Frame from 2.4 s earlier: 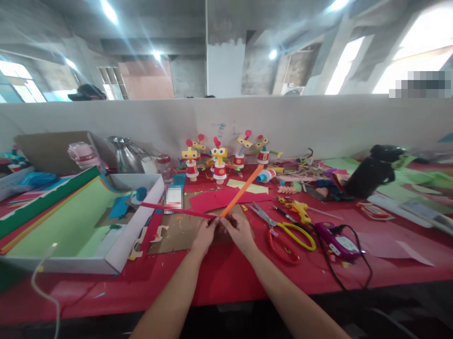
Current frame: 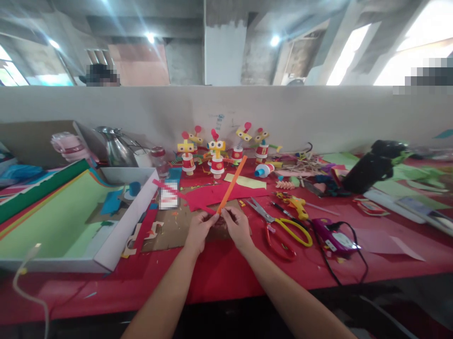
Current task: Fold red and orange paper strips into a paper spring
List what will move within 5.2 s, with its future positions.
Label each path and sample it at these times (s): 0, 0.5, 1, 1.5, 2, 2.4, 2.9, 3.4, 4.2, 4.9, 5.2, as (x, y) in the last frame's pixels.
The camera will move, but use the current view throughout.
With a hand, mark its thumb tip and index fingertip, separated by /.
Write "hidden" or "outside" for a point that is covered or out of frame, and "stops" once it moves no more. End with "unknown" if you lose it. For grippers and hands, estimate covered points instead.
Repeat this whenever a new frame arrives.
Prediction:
red paper strip: (184, 198) (180, 202) (177, 188) (183, 188) (177, 191) (175, 193) (186, 185) (189, 191) (255, 203) (233, 186) (230, 186)
orange paper strip: (232, 185) (228, 182) (226, 168) (231, 176) (228, 174) (228, 176) (231, 178) (227, 176) (212, 169) (188, 172) (186, 175)
left hand: (220, 215)/(220, 216) (219, 214)/(220, 216) (217, 195)/(217, 199) (216, 200)/(215, 202) (214, 201)/(214, 203) (213, 201)/(212, 201) (213, 200)/(213, 205) (213, 203)/(212, 203) (213, 198)/(212, 198) (207, 197)/(204, 199) (206, 197)/(204, 199)
right hand: (224, 210)/(220, 213) (222, 211)/(219, 213) (218, 197)/(215, 197) (218, 202)/(216, 203) (215, 201)/(216, 200) (214, 202)/(214, 205) (217, 200)/(218, 202) (217, 201)/(218, 202) (217, 201)/(216, 196) (207, 197)/(206, 197) (208, 198)/(206, 200)

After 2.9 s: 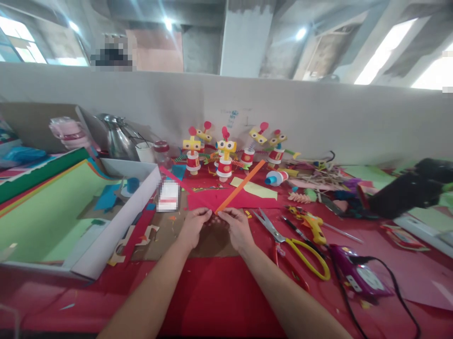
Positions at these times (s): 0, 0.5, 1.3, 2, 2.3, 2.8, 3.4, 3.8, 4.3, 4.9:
red paper strip: (186, 189) (190, 196) (266, 221) (241, 197) (237, 196) (247, 187) (244, 192) (241, 194) (242, 192) (231, 179)
orange paper strip: (240, 186) (235, 184) (218, 173) (191, 175) (188, 178) (193, 177) (191, 178) (188, 182) (191, 180) (180, 193)
left hand: (216, 211)/(215, 215) (216, 214)/(214, 213) (216, 208)/(215, 207) (209, 205)/(206, 207) (208, 205)/(205, 207) (213, 204)/(211, 205) (213, 207)/(211, 207) (209, 209)/(207, 209) (210, 211)/(208, 209) (212, 213)/(208, 212)
right hand: (220, 212)/(221, 213) (220, 212)/(221, 213) (220, 213)/(220, 206) (210, 207)/(208, 206) (210, 207)/(208, 209) (216, 206)/(215, 208) (217, 209)/(218, 212) (213, 211)/(214, 215) (213, 211)/(213, 214) (214, 212)/(217, 217)

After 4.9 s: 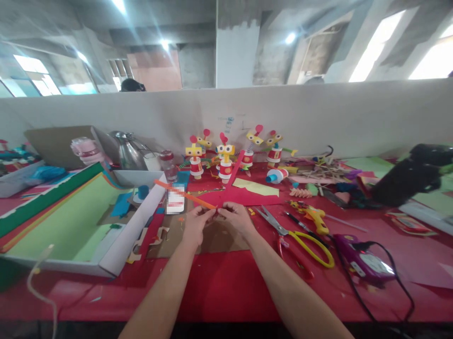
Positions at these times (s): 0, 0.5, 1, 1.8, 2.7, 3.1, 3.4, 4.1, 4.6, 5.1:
red paper strip: (231, 179) (218, 174) (217, 178) (218, 180) (208, 182) (218, 181) (212, 181) (204, 184) (203, 187) (190, 190)
orange paper strip: (186, 195) (174, 208) (174, 211) (180, 212) (238, 240) (253, 217) (255, 229) (241, 219) (251, 208) (243, 204)
left hand: (216, 210)/(213, 210) (209, 211)/(207, 212) (210, 213)/(209, 212) (213, 216)/(211, 214) (214, 217)/(210, 215) (212, 215)/(211, 214) (213, 218)/(211, 218) (212, 217)/(211, 221) (214, 215)/(213, 215) (213, 214)/(210, 216)
right hand: (218, 210)/(221, 214) (211, 213)/(210, 217) (214, 213)/(211, 215) (218, 214)/(217, 214) (216, 218)/(214, 219) (219, 215)/(217, 215) (216, 219)/(216, 216) (214, 222)/(213, 224) (217, 215)/(215, 217) (216, 217)/(215, 218)

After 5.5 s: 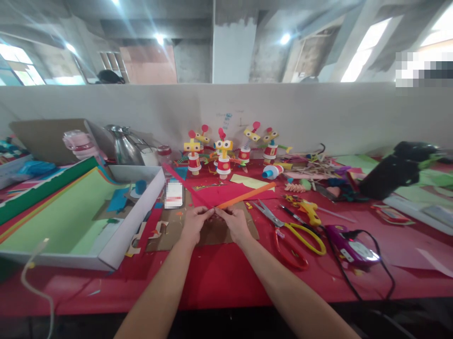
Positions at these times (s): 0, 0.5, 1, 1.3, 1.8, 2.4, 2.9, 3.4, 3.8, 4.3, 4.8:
red paper strip: (188, 186) (190, 188) (191, 188) (191, 187) (190, 185) (182, 189) (180, 196) (180, 200) (180, 205) (181, 208) (180, 209)
orange paper strip: (245, 196) (242, 191) (234, 194) (236, 196) (236, 200) (234, 186) (227, 183) (225, 180) (228, 179) (226, 178) (222, 180)
left hand: (215, 209)/(213, 214) (216, 209)/(212, 215) (215, 209)/(211, 216) (216, 211)/(211, 216) (214, 212)/(208, 217) (214, 208)/(211, 211) (214, 207)/(212, 210) (216, 209)/(215, 209) (218, 211)/(216, 208) (220, 212)/(217, 208) (218, 211)/(214, 204)
right hand: (216, 209)/(218, 213) (218, 207)/(218, 211) (229, 199)/(230, 201) (243, 192)/(244, 193) (261, 187)/(262, 190) (217, 209)/(216, 213) (218, 207)/(217, 211) stops

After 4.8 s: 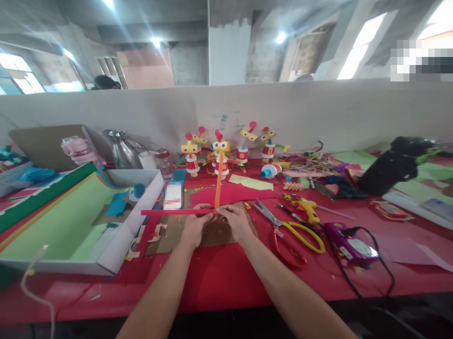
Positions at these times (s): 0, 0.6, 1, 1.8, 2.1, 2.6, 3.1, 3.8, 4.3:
red paper strip: (178, 212) (177, 213) (178, 212) (177, 214) (178, 212) (176, 213) (176, 214) (178, 211) (200, 220)
orange paper strip: (219, 182) (215, 183) (208, 179) (219, 180) (217, 181) (208, 182) (209, 181) (216, 182) (214, 181)

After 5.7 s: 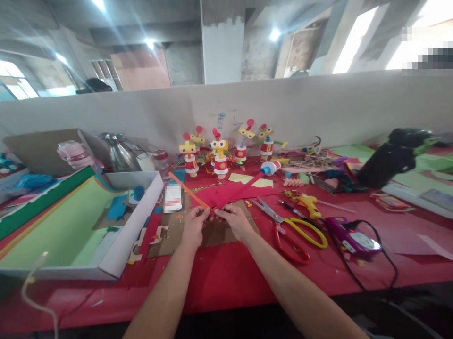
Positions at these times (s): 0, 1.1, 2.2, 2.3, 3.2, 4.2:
red paper strip: (241, 189) (222, 181) (218, 175) (216, 178) (219, 176) (215, 177)
orange paper strip: (190, 191) (183, 210) (177, 217) (178, 217) (180, 214) (181, 213)
left hand: (212, 209)/(207, 212) (216, 209)/(216, 210) stops

